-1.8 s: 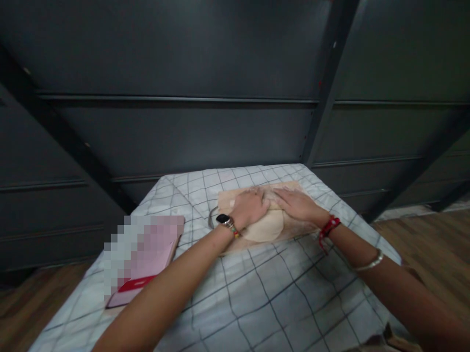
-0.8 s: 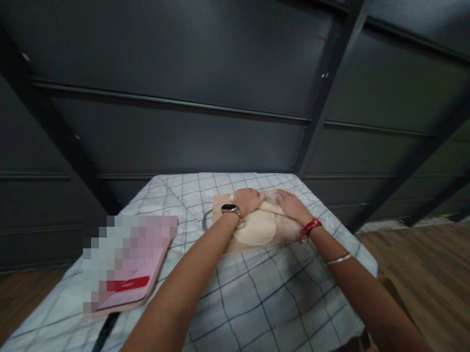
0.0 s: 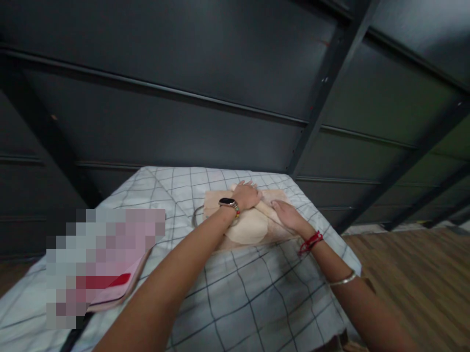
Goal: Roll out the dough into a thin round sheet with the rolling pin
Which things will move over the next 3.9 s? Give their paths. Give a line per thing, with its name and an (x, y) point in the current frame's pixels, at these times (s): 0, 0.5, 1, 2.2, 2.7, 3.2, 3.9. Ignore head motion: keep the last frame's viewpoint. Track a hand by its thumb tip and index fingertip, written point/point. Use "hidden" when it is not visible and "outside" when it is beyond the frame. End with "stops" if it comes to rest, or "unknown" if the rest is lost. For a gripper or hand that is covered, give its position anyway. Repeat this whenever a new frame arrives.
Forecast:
wooden rolling pin: (263, 207) (257, 213) (263, 211) (261, 212) (259, 212) (257, 217) (258, 212)
left hand: (261, 193)/(257, 194) (252, 199)/(250, 198) (262, 198)/(263, 197) (257, 198)/(257, 199) (259, 199)/(254, 196) (256, 200)/(256, 201) (261, 199)/(256, 193)
right hand: (272, 202)/(266, 206) (267, 228)/(257, 216) (269, 229)/(261, 215) (273, 229)/(270, 216) (273, 229)/(269, 217) (268, 236)/(264, 221) (277, 218)/(270, 216)

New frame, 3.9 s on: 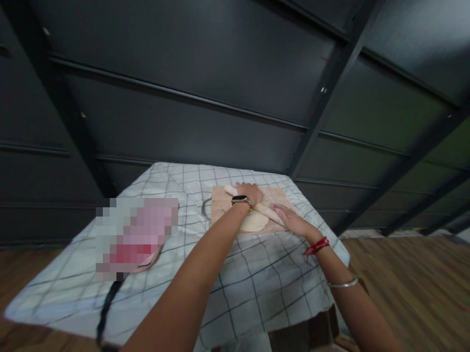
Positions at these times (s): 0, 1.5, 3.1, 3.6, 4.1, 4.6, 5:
wooden rolling pin: (258, 206) (254, 213) (259, 211) (258, 213) (259, 211) (256, 215) (258, 217)
left hand: (262, 195)/(257, 190) (253, 200)/(255, 198) (260, 202)/(262, 202) (258, 203)/(257, 204) (260, 203)/(258, 203) (259, 205)/(257, 200) (258, 205)/(257, 199)
right hand: (276, 211)/(270, 210) (263, 235)/(261, 219) (272, 226)/(269, 216) (272, 230)/(266, 219) (273, 234)/(266, 223) (272, 236)/(268, 223) (272, 238)/(268, 224)

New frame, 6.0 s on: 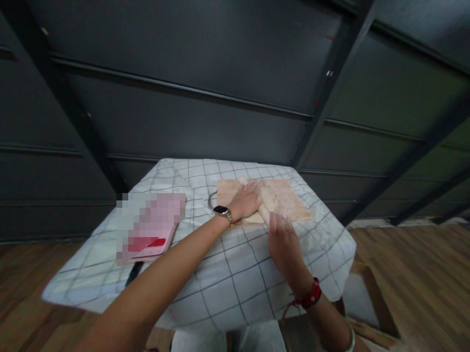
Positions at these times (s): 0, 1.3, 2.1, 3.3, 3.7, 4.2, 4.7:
right hand: (275, 229)/(269, 215) (282, 222)/(278, 213) (271, 233)/(263, 219) (271, 230)/(268, 218) (273, 230)/(269, 219) (271, 234)/(266, 222) (280, 227)/(279, 220)

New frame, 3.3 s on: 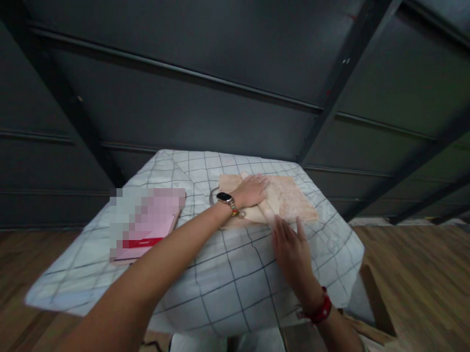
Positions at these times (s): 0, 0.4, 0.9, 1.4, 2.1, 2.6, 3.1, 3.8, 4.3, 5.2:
wooden rolling pin: (263, 203) (264, 205) (261, 204) (268, 203) (266, 186) (249, 187) (245, 193) stops
right hand: (276, 231)/(273, 218) (279, 231)/(274, 219) (277, 235)/(271, 222) (286, 227)/(284, 220) (287, 187)/(279, 181) (257, 175)/(254, 175) (252, 186)/(248, 184) unknown

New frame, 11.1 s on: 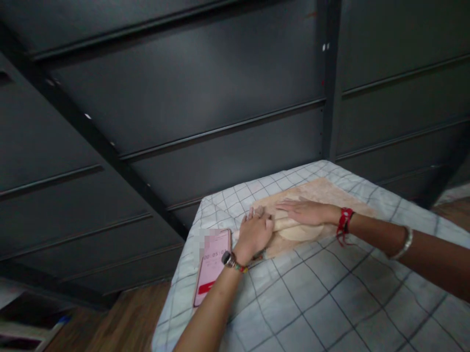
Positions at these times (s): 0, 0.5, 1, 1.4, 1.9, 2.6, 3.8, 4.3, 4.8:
wooden rolling pin: (278, 224) (277, 218) (276, 222) (274, 229) (275, 225) (276, 235) (278, 237) (278, 225) (281, 242)
left hand: (269, 215)/(269, 213) (265, 213)/(263, 209) (268, 213)/(266, 211) (267, 217)/(265, 208) (269, 218)/(266, 211) (271, 218)/(269, 210) (279, 219)/(275, 208) (279, 217)/(275, 207) (285, 221)/(281, 210)
right hand: (284, 212)/(273, 206) (283, 210)/(271, 203) (283, 210)/(270, 202) (282, 212)/(268, 204) (282, 213)/(268, 205) (285, 216)/(270, 208) (292, 220)/(279, 209) (296, 219)/(285, 207) (296, 222)/(284, 209)

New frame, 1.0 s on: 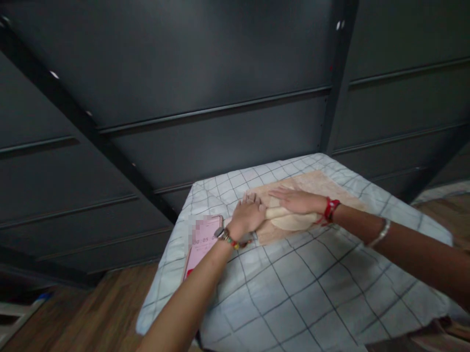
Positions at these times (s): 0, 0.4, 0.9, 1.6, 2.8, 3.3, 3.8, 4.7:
wooden rolling pin: (269, 213) (267, 220) (268, 216) (269, 226) (271, 227) (271, 216) (273, 233) (273, 223)
left hand: (262, 204)/(260, 201) (261, 208)/(259, 199) (263, 208)/(260, 201) (265, 209)/(263, 200) (273, 210)/(269, 199) (273, 208)/(269, 198) (279, 212)/(275, 201) (279, 207)/(272, 194)
right hand: (277, 201)/(265, 193) (276, 204)/(262, 195) (277, 205)/(263, 196) (279, 208)/(265, 198) (286, 212)/(273, 200) (290, 211)/(280, 198) (290, 214)/(279, 201) (295, 208)/(284, 195)

